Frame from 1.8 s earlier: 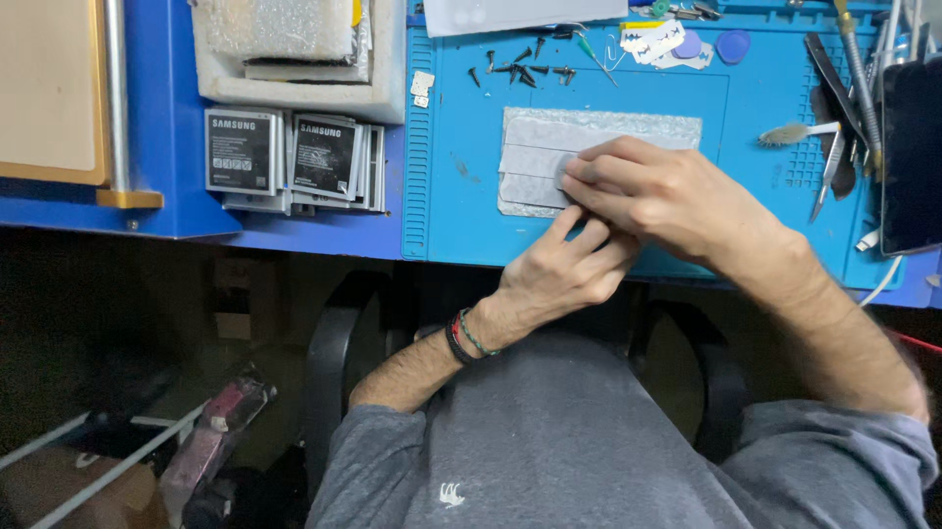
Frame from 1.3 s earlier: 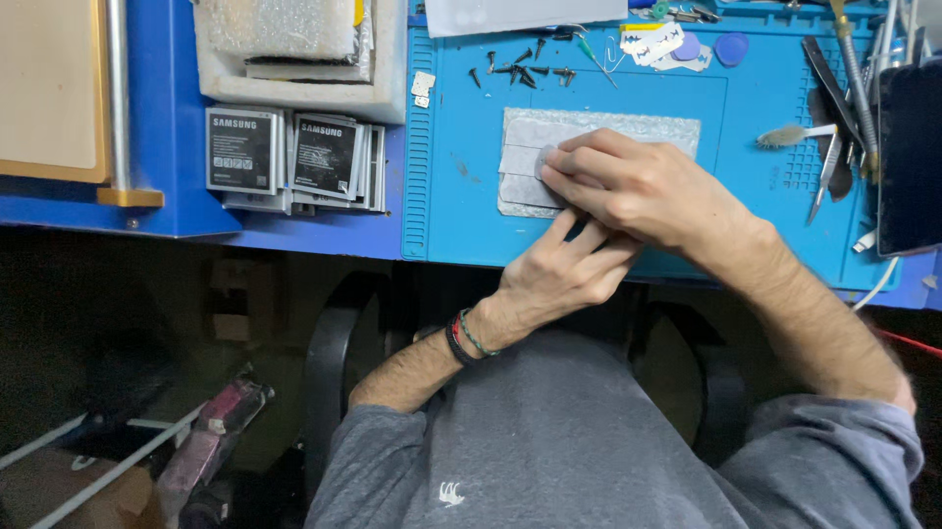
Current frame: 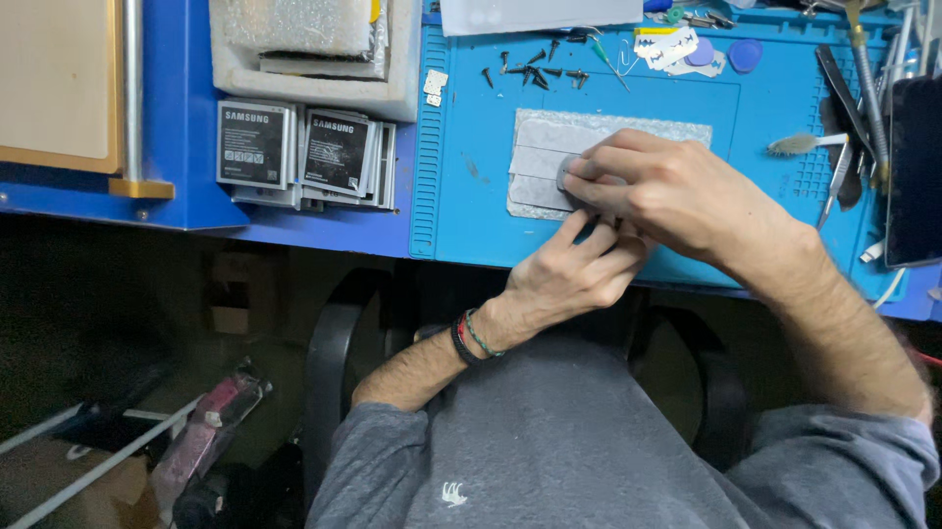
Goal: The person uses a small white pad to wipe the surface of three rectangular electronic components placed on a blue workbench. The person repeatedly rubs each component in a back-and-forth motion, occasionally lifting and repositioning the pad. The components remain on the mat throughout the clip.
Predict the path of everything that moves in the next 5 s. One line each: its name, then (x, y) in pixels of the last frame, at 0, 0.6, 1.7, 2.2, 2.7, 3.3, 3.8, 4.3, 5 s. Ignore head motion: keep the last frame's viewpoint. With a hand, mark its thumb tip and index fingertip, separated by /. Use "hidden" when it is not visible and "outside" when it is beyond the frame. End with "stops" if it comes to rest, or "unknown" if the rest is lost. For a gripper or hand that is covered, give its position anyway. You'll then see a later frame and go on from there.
small round white pad: (571, 175) (566, 171) (545, 167) (527, 155) (533, 153) (530, 153) (551, 167) (564, 167) (574, 175)
right hand: (605, 203)/(571, 184) (595, 196)/(563, 174) (556, 177)/(560, 184) (539, 167)/(541, 174) (542, 164)/(546, 173) (542, 166)/(543, 175) (565, 179)/(563, 184) (577, 184)/(572, 181) (594, 188)/(583, 192)

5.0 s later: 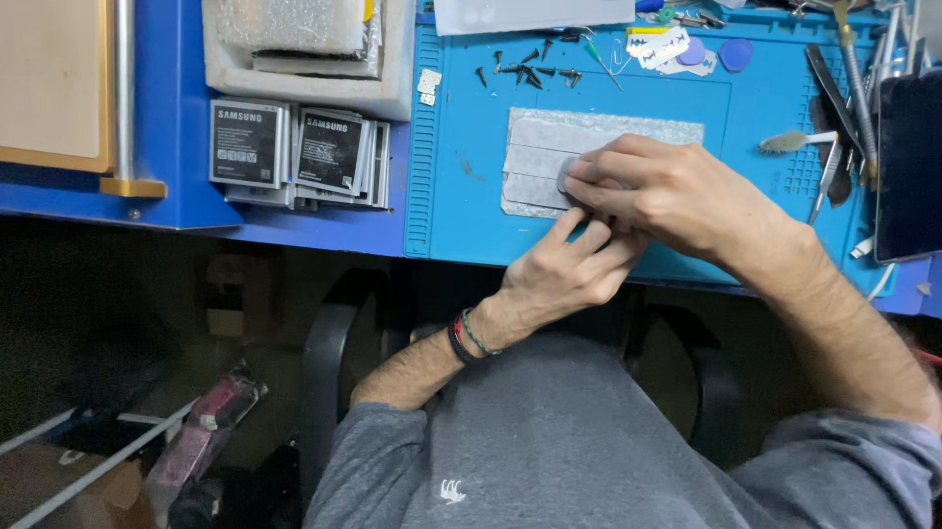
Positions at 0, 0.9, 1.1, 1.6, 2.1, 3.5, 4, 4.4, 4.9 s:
small round white pad: (571, 176) (548, 178) (589, 181) (584, 177) (608, 179) (631, 181) (630, 176) (644, 189) (648, 186)
left hand: (629, 242)/(636, 239) (632, 244)/(636, 238) (635, 241)/(634, 239) (633, 239)/(636, 235) (636, 239)/(640, 228) (631, 240)/(650, 222) stops
right hand: (591, 189)/(579, 193) (566, 189)/(559, 195) (624, 207)/(591, 186) (613, 194)/(582, 179) (637, 204)/(607, 182) (659, 212)/(634, 189) (654, 203)/(630, 182) (680, 221)/(647, 197) (679, 217)/(652, 195)

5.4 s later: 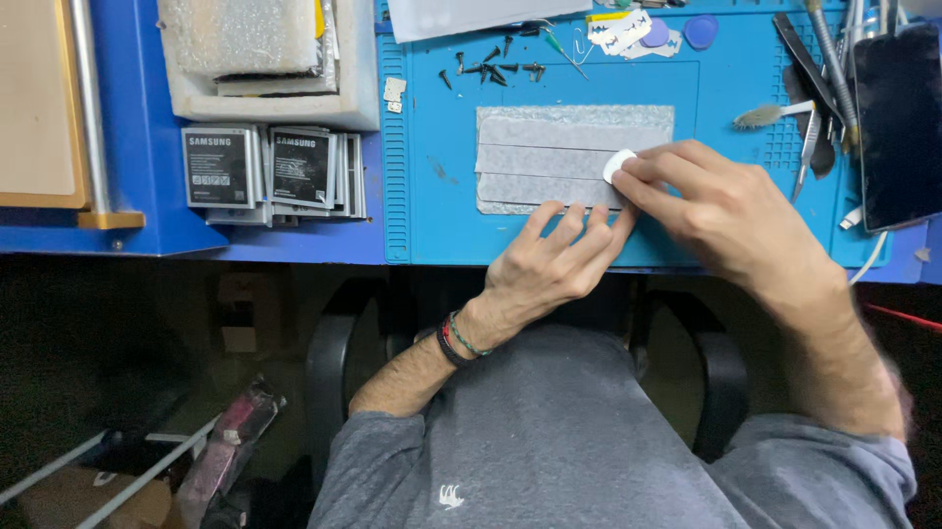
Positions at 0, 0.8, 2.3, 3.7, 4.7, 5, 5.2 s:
small round white pad: (620, 168) (668, 176) (652, 149) (598, 148) (703, 146) stops
left hand: (605, 227)/(631, 207) (651, 239)/(597, 156) (633, 234)/(603, 173) (635, 233)/(613, 183) (632, 229)/(604, 165) stops
right hand: (660, 199)/(624, 176) (701, 185)/(674, 177) (666, 137)/(667, 143) (603, 137)/(599, 117) (708, 144)/(718, 141) stops

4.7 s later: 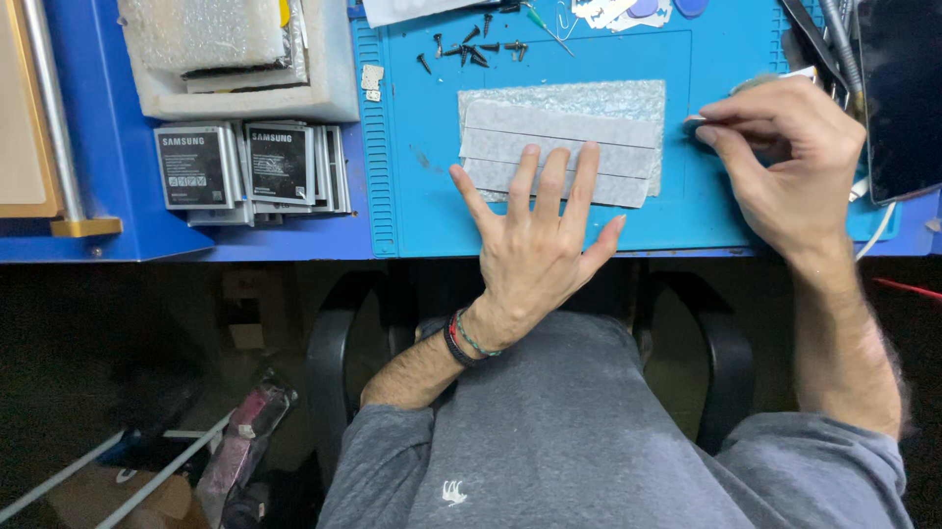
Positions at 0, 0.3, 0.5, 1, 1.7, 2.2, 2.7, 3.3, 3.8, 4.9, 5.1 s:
small round white pad: (696, 119) (695, 119) (695, 119) (699, 141) (669, 154) (663, 154) (659, 153) (658, 148) (614, 137) (601, 133) (622, 135)
left hand: (624, 211)/(591, 145) (623, 211)/(586, 146) (624, 214)/(594, 145) (632, 221)/(618, 153) (620, 259)/(643, 163) (625, 220)/(630, 172) (617, 256)/(630, 175) (618, 210)/(627, 176) (612, 247)/(624, 180) (612, 213)/(622, 183) (622, 224)/(624, 175)
right hand: (701, 117)/(711, 114) (702, 119)/(709, 113) (701, 117)/(708, 113) (705, 128)/(719, 133) (690, 172)/(674, 165) (694, 178)/(668, 163) (693, 174)/(669, 166) (697, 170)/(670, 160) (647, 156)/(621, 146) (636, 155)/(607, 143) (665, 153)/(633, 143)

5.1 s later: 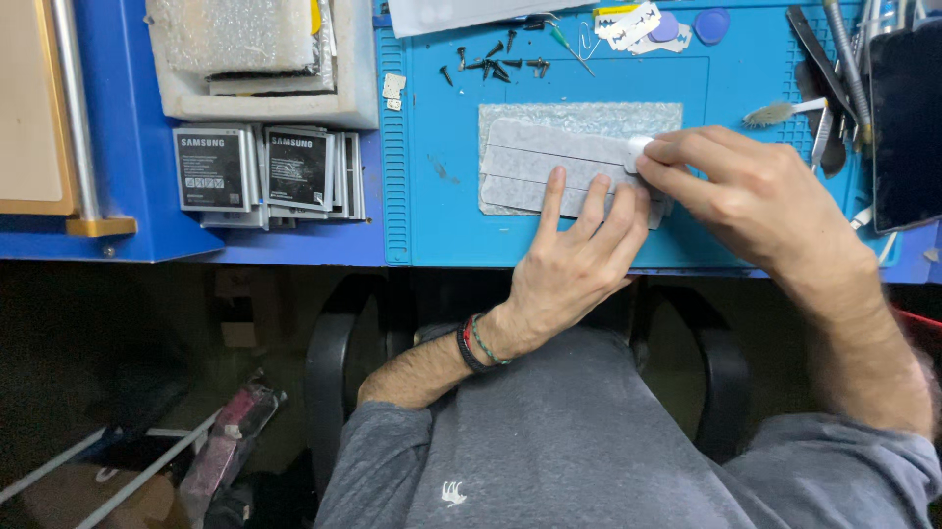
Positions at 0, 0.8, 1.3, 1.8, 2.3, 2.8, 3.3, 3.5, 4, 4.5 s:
small round white pad: (639, 154) (625, 160) (597, 157) (567, 139) (555, 140) (591, 152) (570, 145) (553, 137) stops
left hand: (633, 241)/(640, 193) (623, 229)/(640, 201) (622, 225)/(634, 207) (627, 237)/(637, 206) (618, 230)/(638, 211) (622, 224)/(636, 203) (618, 229)/(635, 207) stops
right hand: (680, 175)/(650, 163) (670, 181)/(634, 169) (634, 190)/(602, 164) (606, 165)/(572, 148) (593, 164)/(556, 147) (643, 176)/(597, 158) (613, 172)/(578, 151) (591, 161)/(560, 149) stops

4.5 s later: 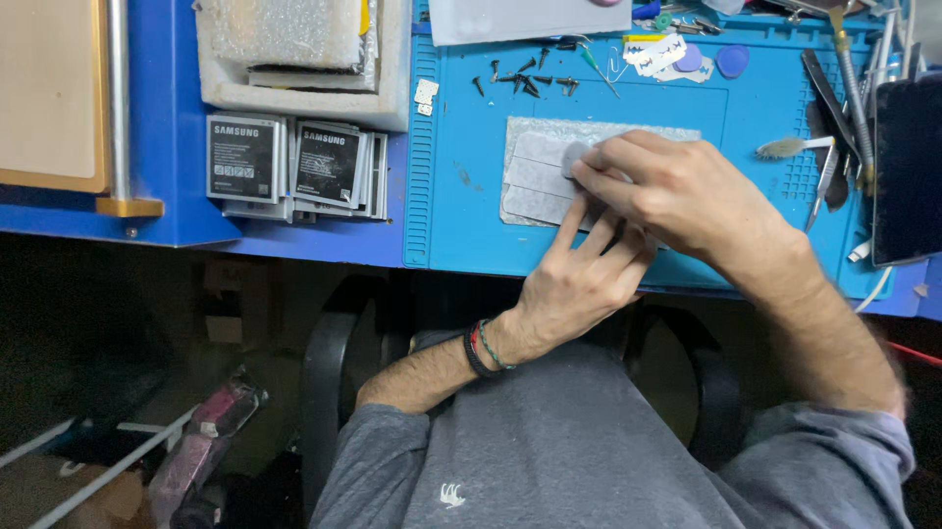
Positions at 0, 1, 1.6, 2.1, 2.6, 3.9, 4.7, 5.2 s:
small round white pad: (577, 160) (568, 158) (569, 159) (535, 147) (529, 149) (554, 160) (576, 159) (581, 158)
left hand: (635, 244)/(648, 234) (633, 247)/(649, 228) (629, 247)/(648, 229) (643, 268)/(645, 237) (638, 268)/(643, 241) (646, 270)/(651, 239) (643, 273)/(647, 236) (633, 253)/(651, 231)
right hand: (611, 185)/(578, 166) (607, 185)/(570, 161) (607, 183)/(572, 166) (563, 157)/(564, 176) (551, 160)/(561, 179) (575, 172)/(581, 184) (597, 168)/(598, 184) (614, 190)/(584, 167)

